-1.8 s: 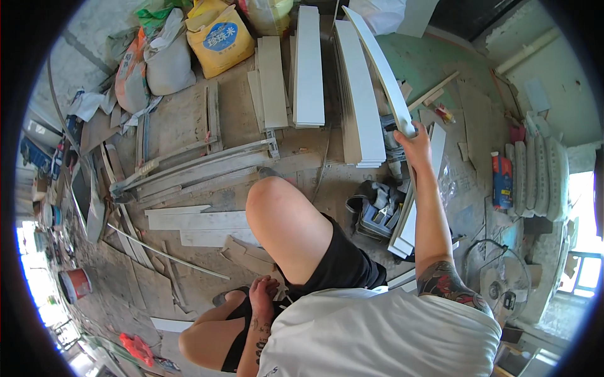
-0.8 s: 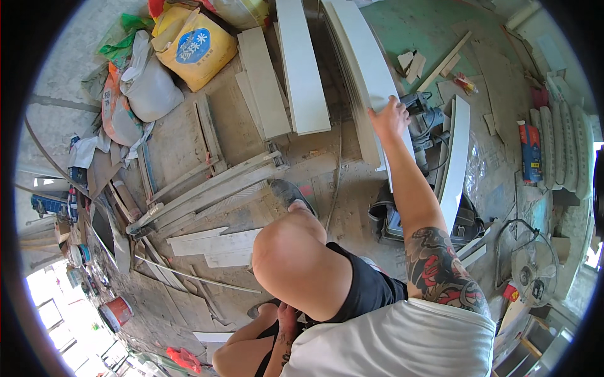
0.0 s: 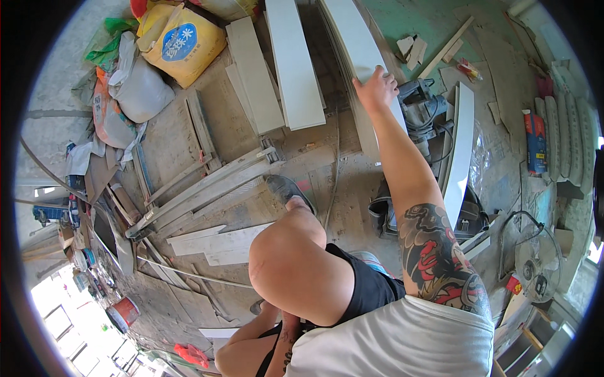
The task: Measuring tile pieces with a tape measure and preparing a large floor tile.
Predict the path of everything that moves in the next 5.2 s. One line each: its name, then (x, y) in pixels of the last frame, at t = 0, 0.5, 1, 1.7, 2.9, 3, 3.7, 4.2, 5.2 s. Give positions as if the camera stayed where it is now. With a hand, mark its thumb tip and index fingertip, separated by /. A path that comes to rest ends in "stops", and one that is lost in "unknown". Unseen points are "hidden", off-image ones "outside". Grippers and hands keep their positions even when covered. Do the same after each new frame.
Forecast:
long white tile strip: (363, 58) (364, 67) (369, 58) (366, 59) (357, 44) stops
right hand: (358, 81)/(381, 70) (366, 71)/(393, 61) (371, 118)/(403, 104) (371, 115)/(401, 104) (293, 235)/(280, 222) (276, 250)/(260, 238) (258, 240)/(248, 237) (299, 266)/(296, 261) (110, 326)/(111, 321)

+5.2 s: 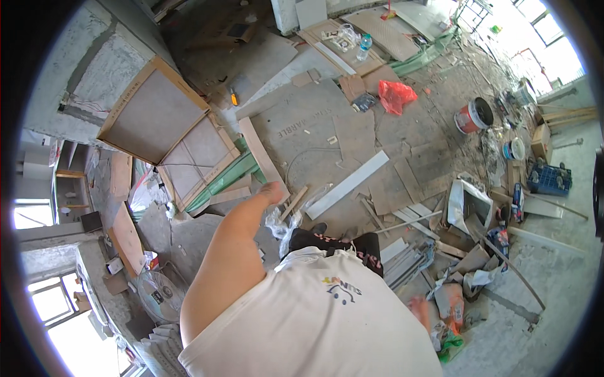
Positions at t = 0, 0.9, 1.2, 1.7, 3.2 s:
left hand: (281, 193)/(278, 190) (284, 166)/(280, 173) (263, 148)/(261, 150) (226, 118)/(232, 126) (128, 140)/(130, 144)
right hand: (413, 296)/(412, 297) (418, 157)/(420, 156) (389, 114)/(390, 112) (257, 44)/(258, 46) (159, 91)/(161, 90)

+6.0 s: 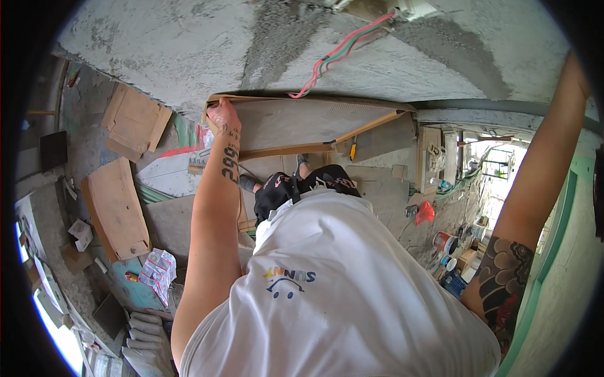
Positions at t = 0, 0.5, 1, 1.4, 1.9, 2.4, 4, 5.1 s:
large grey floor tile: (297, 123) (297, 123) (297, 123) (298, 119) (295, 120) (282, 122) (293, 179) (306, 193)
printed cardboard tile box lid: (307, 118) (307, 112) (311, 109) (299, 110) (301, 114) (290, 114) (307, 144) (327, 127)
left hand: (223, 98)/(226, 100) (219, 103)/(219, 114) (238, 96)/(231, 103) (233, 97)/(221, 113) (241, 97)/(214, 108) (232, 112)/(214, 104) (221, 205)/(216, 204) (225, 206)/(229, 209)

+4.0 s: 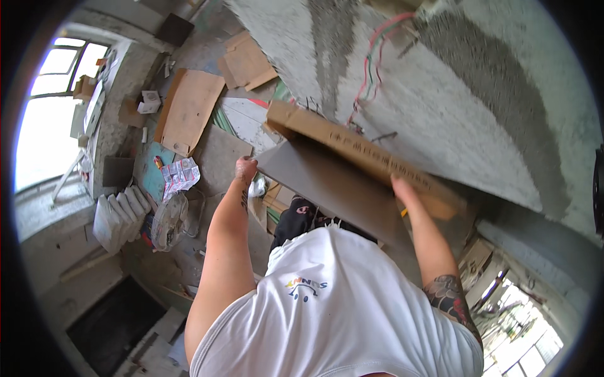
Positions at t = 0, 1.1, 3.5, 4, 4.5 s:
large grey floor tile: (326, 184) (330, 205) (336, 204) stops
printed cardboard tile box lid: (359, 165) (382, 159) stops
translucent plastic wrap: hidden (267, 180) (355, 162) (341, 159) (342, 159)
left hand: (257, 157)/(256, 156) (261, 163)/(262, 167) (345, 137)/(363, 112) (339, 164)/(354, 156) (340, 179)/(349, 163)
right hand: (393, 178)/(400, 175) (398, 278)/(396, 284) (361, 196)/(366, 177) (344, 179)/(352, 160) (349, 179)/(359, 163)

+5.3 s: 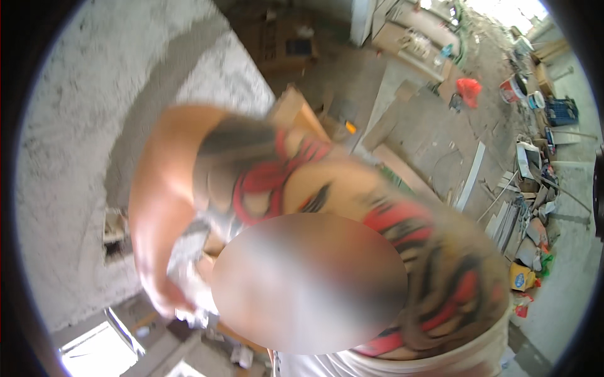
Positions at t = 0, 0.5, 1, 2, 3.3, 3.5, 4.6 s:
large grey floor tile: hidden hidden (280, 233) (320, 209) (373, 223) (383, 223) (397, 204)
translucent plastic wrap: (192, 302) (178, 290) (264, 246) (252, 280) hidden hidden hidden
left hand: (226, 245)/(233, 232) (214, 251)/(222, 231) (259, 253)/(253, 249) (282, 279)/(283, 280) (263, 216)/(264, 216) (277, 189)/(277, 189) (429, 126)/(428, 126)
right hand: (178, 305)/(163, 297) (177, 293)/(161, 286) (292, 228)/(274, 214) (370, 128)/(376, 124) (452, 233)/(452, 231) (447, 265)/(448, 263) (338, 300)/(335, 300)

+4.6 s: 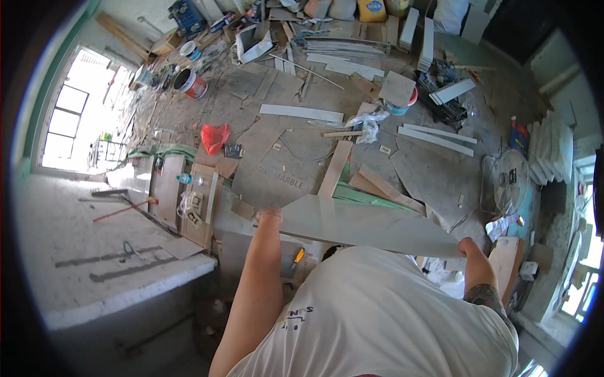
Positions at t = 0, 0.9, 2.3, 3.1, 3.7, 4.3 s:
large grey floor tile: (363, 226) (344, 175) (291, 78) (319, 51) (324, 36) (336, 28)
left hand: (277, 220)/(276, 218) (267, 142)/(268, 142) (218, 99)/(220, 101) (246, 75)/(246, 78) (259, 49)/(260, 52) (272, 33)/(273, 37)
right hand: (461, 245)/(461, 245) (433, 235)/(433, 235) (365, 78)/(368, 80) (390, 44)/(392, 47) (394, 37)/(397, 41) (404, 35)/(407, 40)

